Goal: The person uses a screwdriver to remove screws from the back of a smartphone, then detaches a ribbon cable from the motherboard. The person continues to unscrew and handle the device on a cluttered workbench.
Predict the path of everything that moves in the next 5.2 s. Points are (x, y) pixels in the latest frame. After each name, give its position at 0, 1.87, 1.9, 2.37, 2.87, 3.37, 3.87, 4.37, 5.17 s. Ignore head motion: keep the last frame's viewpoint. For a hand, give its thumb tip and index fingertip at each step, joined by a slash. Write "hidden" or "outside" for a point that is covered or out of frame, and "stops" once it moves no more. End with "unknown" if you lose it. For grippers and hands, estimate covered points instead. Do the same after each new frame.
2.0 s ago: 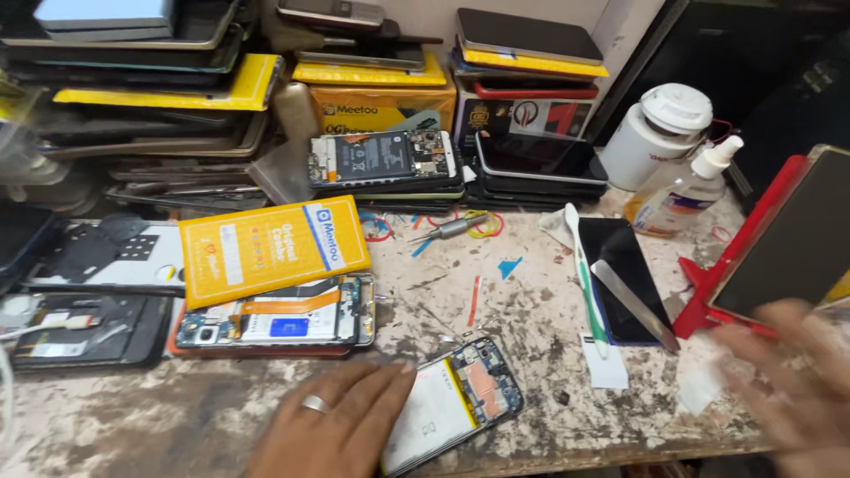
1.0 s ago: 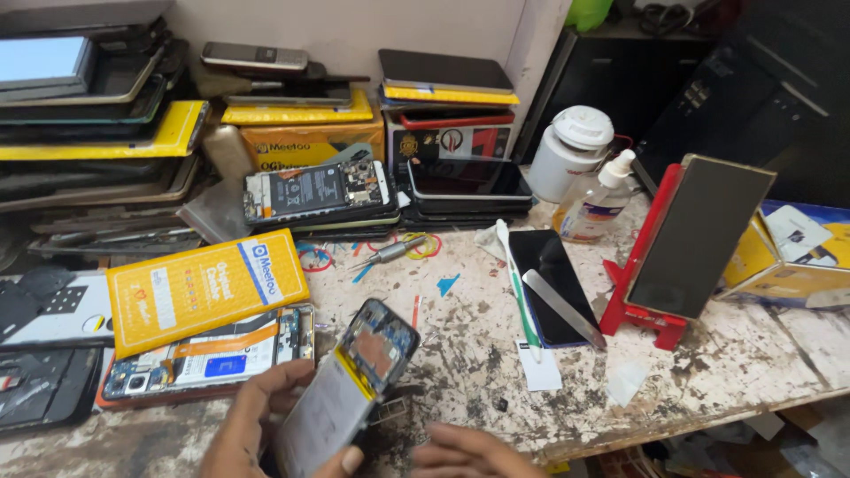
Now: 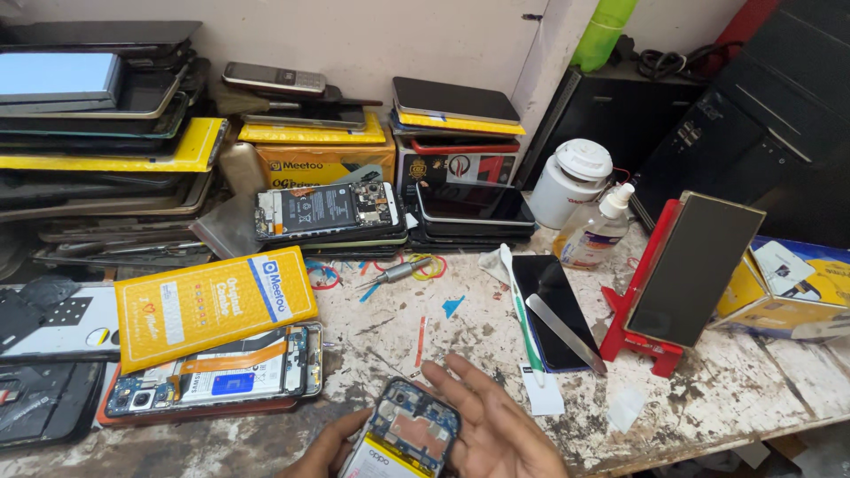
opened Oppo smartphone: (398, 445) hidden hidden hidden hidden (389, 463) outside outside outside
black motherboard cover with camera lenses: (32, 305) (7, 307) (4, 309) outside (339, 298) (388, 443) (371, 454) (380, 468) outside
right hand: (491, 401)/(449, 361) (30, 316)/outside (33, 318)/outside (20, 301)/outside (347, 310)/(345, 248) (424, 472)/(406, 405) outside/(384, 419) (396, 448)/(384, 428) (389, 473)/(386, 458)

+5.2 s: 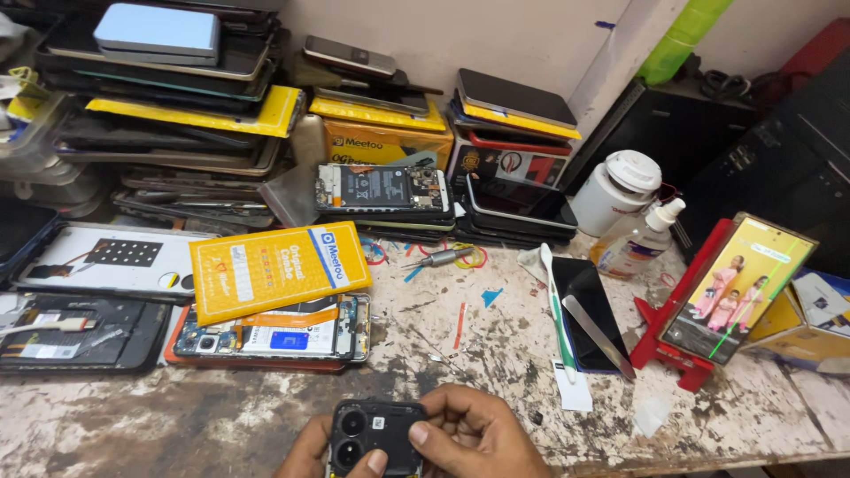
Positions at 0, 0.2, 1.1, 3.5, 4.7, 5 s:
opened Oppo smartphone: (375, 457) (373, 456) (367, 462) (270, 402) (311, 436) (290, 433)
black motherboard cover with camera lenses: (377, 434) (376, 436) (370, 439) (272, 391) (313, 401) (291, 399)
silver precision screwdriver: (442, 258) (442, 258) (442, 258) (442, 258) (436, 245) (530, 213)
left hand: (377, 450)/(361, 428) (377, 448)/(359, 430) (367, 451)/(348, 432) (274, 399)/(255, 358) (313, 416)/(291, 361) (289, 418)/(267, 370)
right hand: (419, 432)/(415, 419) (426, 442)/(417, 427) (415, 464)/(407, 424) unknown

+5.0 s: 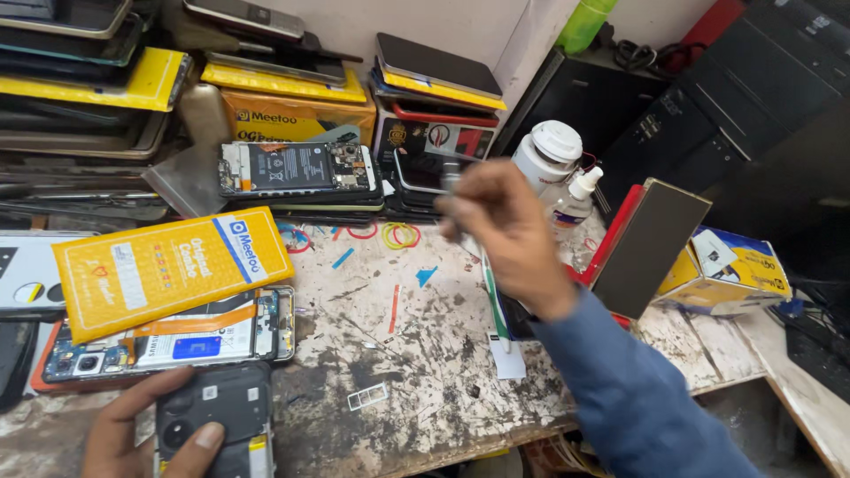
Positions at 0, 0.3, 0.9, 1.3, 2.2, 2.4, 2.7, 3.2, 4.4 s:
opened Oppo smartphone: (215, 441) (210, 437) (311, 433) (375, 432) (392, 426) (392, 426) stops
black motherboard cover with camera lenses: (214, 405) (207, 405) (309, 409) (377, 404) (396, 386) stops
silver precision screwdriver: (452, 193) (554, 264) (564, 373) (532, 370) (485, 430) (486, 430) (487, 431) (480, 438) (472, 442)
left hand: (213, 426)/(183, 378) (203, 422)/(169, 382) (303, 425)/(287, 383) (383, 425)/(359, 370) (407, 429)/(410, 413) stops
right hand: (459, 204)/(462, 184) (558, 281)/(551, 246) (566, 377)/(607, 344) (533, 377)/(563, 344) (523, 416)/(491, 415) (523, 417)/(493, 416) (524, 415)/(495, 417) (514, 434)/(486, 424) (500, 445)/(477, 427)

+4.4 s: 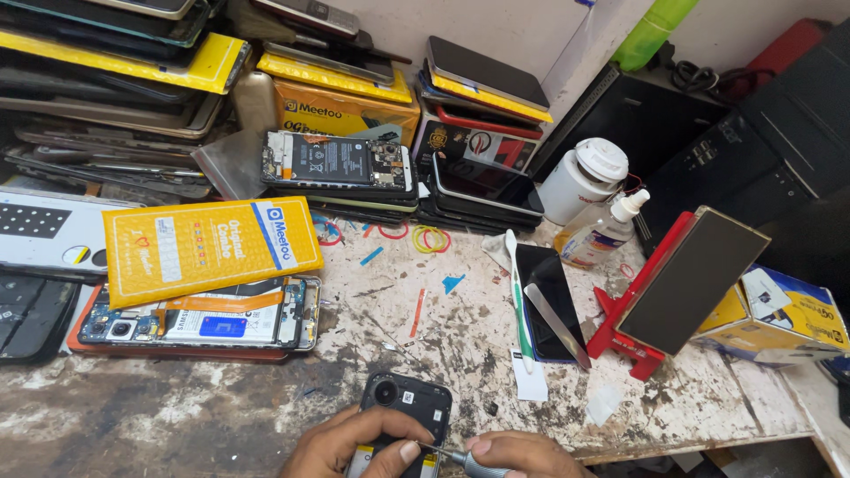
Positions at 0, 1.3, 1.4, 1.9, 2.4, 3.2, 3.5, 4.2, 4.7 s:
opened Oppo smartphone: (396, 446) (404, 449) (405, 448) (396, 451) (393, 453) (386, 450) (361, 428) (347, 415) (353, 419)
black motherboard cover with camera lenses: (405, 402) (410, 407) (410, 406) (403, 408) (401, 408) (392, 409) (368, 395) (352, 379) (358, 383)
silver precision screwdriver: (478, 466) (466, 469) (464, 464) (467, 463) (471, 466) (478, 471) (608, 432) (573, 451) (573, 468)
left hand: (409, 449)/(418, 430) (408, 450)/(427, 413) (408, 450)/(427, 413) (402, 448)/(422, 411) (400, 446)/(419, 415) (393, 442)/(409, 411) (367, 441)/(376, 401) (361, 444)/(357, 432) (370, 445)/(366, 432)
right hand: (509, 474)/(486, 451) outside/(478, 461) outside/(478, 453) outside/(462, 440) outside/(462, 464) outside/(501, 458) (600, 435)/(619, 418) (559, 453)/(571, 438) (560, 466)/(573, 455)

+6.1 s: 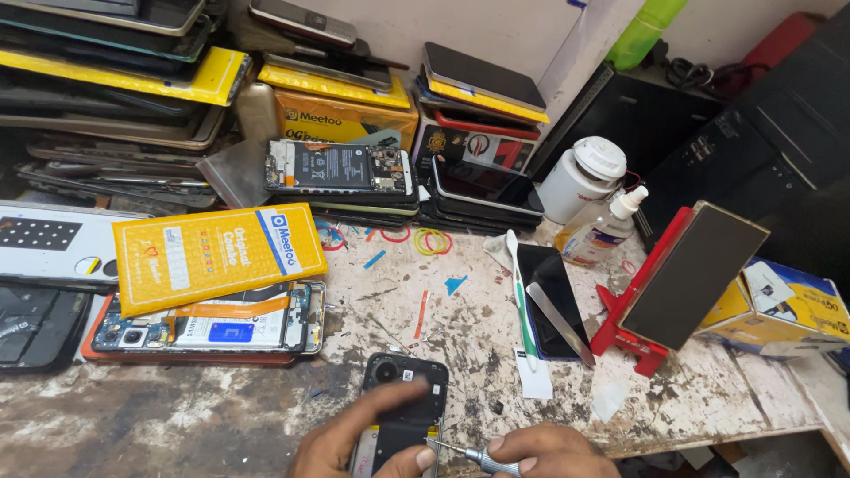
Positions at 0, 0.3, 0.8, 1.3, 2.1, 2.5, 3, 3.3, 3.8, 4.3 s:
opened Oppo smartphone: (398, 428) (406, 432) (412, 433) (408, 436) (397, 433) (386, 428) (385, 436) (376, 428) (369, 432) (387, 431)
black motherboard cover with camera lenses: (405, 388) (415, 397) (419, 397) (416, 396) (409, 393) (402, 393) (390, 404) (380, 394) (375, 402) (392, 397)
silver precision screwdriver: (489, 459) (453, 450) (421, 439) (409, 441) hidden hidden (484, 409) (611, 416) (570, 439) (558, 441)
left hand: (422, 449)/(413, 386) (407, 444)/(367, 336) (410, 448)/(374, 340) (407, 450)/(376, 342) (401, 447)/(372, 347) (379, 429)/(368, 356) (378, 439)/(350, 355) (371, 436)/(344, 352) (376, 441)/(351, 377) (393, 441)/(397, 399)
right hand: (527, 467)/(530, 471) (474, 474)/(490, 470) (442, 476)/(451, 461) (435, 471)/(431, 435) (427, 460)/(419, 427) (411, 466)/(403, 437) (489, 434)/(503, 412) (601, 416)/(618, 399) (556, 445)/(567, 427) (555, 440)/(580, 437)

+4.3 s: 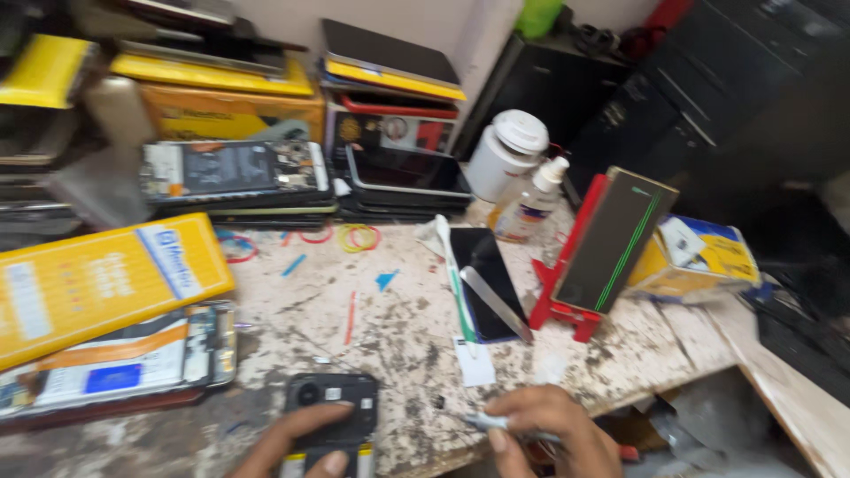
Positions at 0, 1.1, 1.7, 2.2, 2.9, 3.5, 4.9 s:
opened Oppo smartphone: (329, 442) (343, 436) (344, 442) (359, 443) (355, 450) (356, 452) (320, 462)
black motherboard cover with camera lenses: (332, 405) (347, 396) (348, 403) (365, 408) (360, 414) (361, 414) (323, 426)
silver precision screwdriver: (497, 424) (435, 455) (442, 434) (388, 401) (380, 391) (359, 396) (551, 445)
left hand: (337, 451)/(338, 406) (352, 451)/(355, 434) (343, 443)/(321, 366) (356, 440)/(309, 355) (353, 447)/(310, 358) (354, 450)/(311, 364) (319, 458)/(275, 378)
right hand: (495, 423)/(517, 416) (451, 473)/(464, 463) (437, 433)/(466, 437) (386, 414)/(410, 403) (378, 418)/(384, 390) (366, 419)/(356, 390) (532, 442)/(565, 423)

